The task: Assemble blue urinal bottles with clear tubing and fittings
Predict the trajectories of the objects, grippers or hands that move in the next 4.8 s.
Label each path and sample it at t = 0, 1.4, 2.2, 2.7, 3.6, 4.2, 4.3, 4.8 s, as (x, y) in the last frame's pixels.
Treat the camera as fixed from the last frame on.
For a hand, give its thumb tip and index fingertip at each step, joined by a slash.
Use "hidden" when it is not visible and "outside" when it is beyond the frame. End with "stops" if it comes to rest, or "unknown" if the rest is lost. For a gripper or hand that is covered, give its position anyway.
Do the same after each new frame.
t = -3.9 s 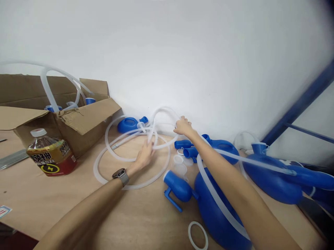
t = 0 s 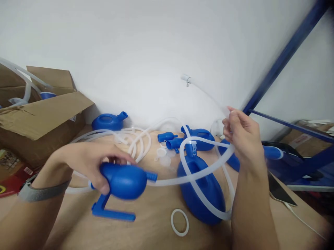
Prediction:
blue funnel receiver with handle: (121, 182) (136, 144) (137, 140) (153, 159) (150, 153) (155, 154) (154, 151) (153, 149)
long clear tube with clamp: (172, 181) (148, 210) (145, 213) (150, 211) (135, 200) (145, 201) (143, 201) (140, 199)
left hand: (108, 193)/(131, 168) (135, 153)/(142, 131) (134, 151)/(143, 126) (155, 168)/(165, 145) (152, 163)/(159, 139) (153, 158)/(162, 165) (152, 156)/(161, 155) (155, 159)/(148, 138)
right hand: (228, 110)/(222, 109) (172, 141)/(169, 136) (175, 135)/(170, 131) (194, 128)/(193, 141) (188, 134)/(192, 147) (181, 135)/(191, 149) (182, 133)/(190, 148) (183, 134)/(191, 151)

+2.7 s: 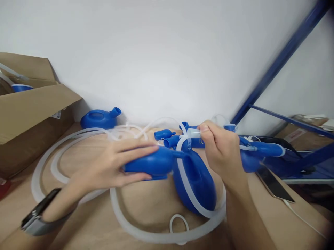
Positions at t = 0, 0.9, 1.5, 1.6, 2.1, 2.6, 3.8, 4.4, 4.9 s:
blue funnel receiver with handle: (149, 162) (146, 157) (151, 156) (150, 153) (147, 152) (141, 146) (136, 139) (120, 126) (118, 129)
long clear tube with clamp: (146, 236) (126, 225) (139, 223) (137, 222) (132, 225) (125, 224) (131, 223) (135, 217) (140, 207)
left hand: (151, 176)/(163, 149) (147, 172)/(155, 143) (148, 164)/(160, 174) (148, 162)/(159, 163) (151, 167)/(141, 142) (147, 159)/(134, 134) (143, 149)/(126, 128) (130, 135)/(109, 115) (130, 137)/(108, 113)
right hand: (197, 128)/(195, 143) (191, 135)/(194, 151) (181, 136)/(193, 152) (182, 134)/(193, 151) (184, 135)/(194, 156) (177, 137)/(174, 147) (171, 136)/(173, 153) (229, 207)/(171, 210) unknown

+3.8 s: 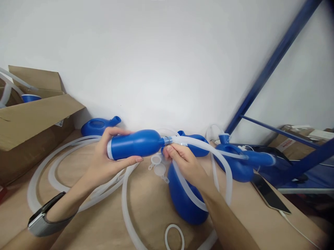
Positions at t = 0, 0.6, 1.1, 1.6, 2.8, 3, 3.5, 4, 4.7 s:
blue funnel receiver with handle: (136, 145) (121, 134) (119, 136) (120, 133) (177, 152) (177, 151) (179, 147) (184, 144) (170, 159)
long clear tube with clamp: (128, 222) (132, 219) (137, 209) (131, 212) (126, 232) (125, 233) (124, 239) (125, 230) (127, 234)
translucent cap with tether loop: (160, 169) (160, 169) (160, 169) (160, 169) (163, 170) (164, 171) (176, 178) (150, 154) (155, 161)
left hand: (141, 154)/(127, 135) (130, 142)/(112, 124) (130, 143)/(112, 122) (130, 142)/(111, 121) (162, 177)/(161, 164) (160, 178)/(164, 165) (166, 188)/(174, 174) (152, 141)/(151, 147) (158, 158)/(148, 169)
right hand: (166, 143)/(168, 159) (202, 194)/(163, 206) unknown

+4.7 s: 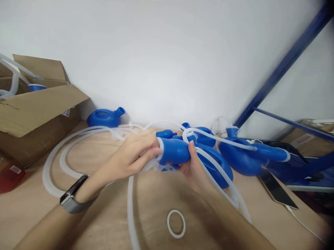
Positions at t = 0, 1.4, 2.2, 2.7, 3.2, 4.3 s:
blue funnel receiver with handle: (174, 151) (165, 146) (170, 154) (166, 156) (167, 155) (174, 150)
long clear tube with clamp: (131, 219) (139, 217) (134, 219) stops
translucent cap with tether loop: (158, 151) (151, 150) (155, 162) (152, 163) (153, 165) (159, 155)
left hand: (162, 148)/(151, 159) (169, 149)/(169, 147) (167, 166)/(163, 174) (159, 170)/(158, 176) (162, 170)/(160, 176) (169, 162)/(174, 139)
right hand: (190, 138)/(178, 133) (176, 158)/(176, 150) (173, 185)/(171, 157) (174, 174)/(169, 159) (176, 173)/(165, 167) (172, 170)/(174, 146)

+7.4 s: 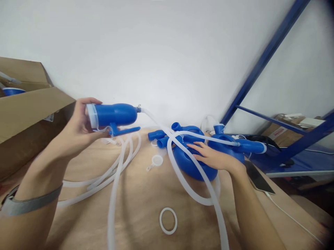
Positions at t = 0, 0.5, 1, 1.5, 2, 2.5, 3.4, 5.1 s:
blue funnel receiver with handle: (113, 115) (156, 139) (201, 126) (232, 152) (156, 138) (150, 146) (132, 138) (196, 135)
long clear tube with clamp: (112, 219) (117, 229) (109, 228) (117, 231) (98, 236) outside outside (81, 184)
translucent cap with tether loop: (92, 116) (138, 141) (180, 128) (193, 158) (145, 121) (145, 131) (118, 127) hidden
blue urinal bottle: (195, 161) (195, 161) (195, 161) (195, 161) (195, 161) (195, 161) (195, 161) (186, 161)
left hand: (118, 127)/(101, 104) (151, 152)/(146, 130) (160, 161)/(161, 135) (170, 184)/(174, 168) (140, 125)/(145, 128) (155, 153)/(148, 140) (152, 146)/(139, 136) (197, 139)/(192, 139)
right hand: (191, 153)/(186, 145) (181, 152)/(176, 138) (233, 119)/(229, 124) (307, 138)/(293, 141) (185, 180)/(172, 164) (155, 173)/(156, 180) (155, 160)/(155, 170) (193, 157)/(196, 147)

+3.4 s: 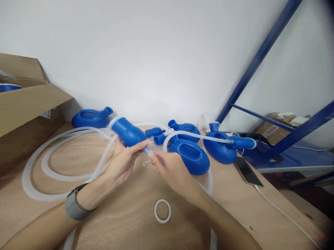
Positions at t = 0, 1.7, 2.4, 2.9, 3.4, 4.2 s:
blue funnel receiver with handle: (129, 133) (191, 132) (191, 127) (163, 91) (152, 98) (162, 110)
long clear tube with clamp: (70, 237) (80, 177) (78, 166) (37, 140) (77, 129) (58, 157)
blue urinal bottle: (188, 156) (183, 156) (175, 149) (143, 109) (144, 116) (158, 124)
left hand: (148, 140)/(135, 131) (192, 135)/(187, 135) (127, 179)/(138, 163) (54, 150)/(60, 137) (80, 160)/(83, 152) (82, 162)/(84, 155)
right hand: (150, 154)/(150, 163) (188, 152)/(191, 143) (188, 140)/(188, 135) (150, 106)/(160, 99) (149, 112)/(152, 104) (164, 118)/(166, 114)

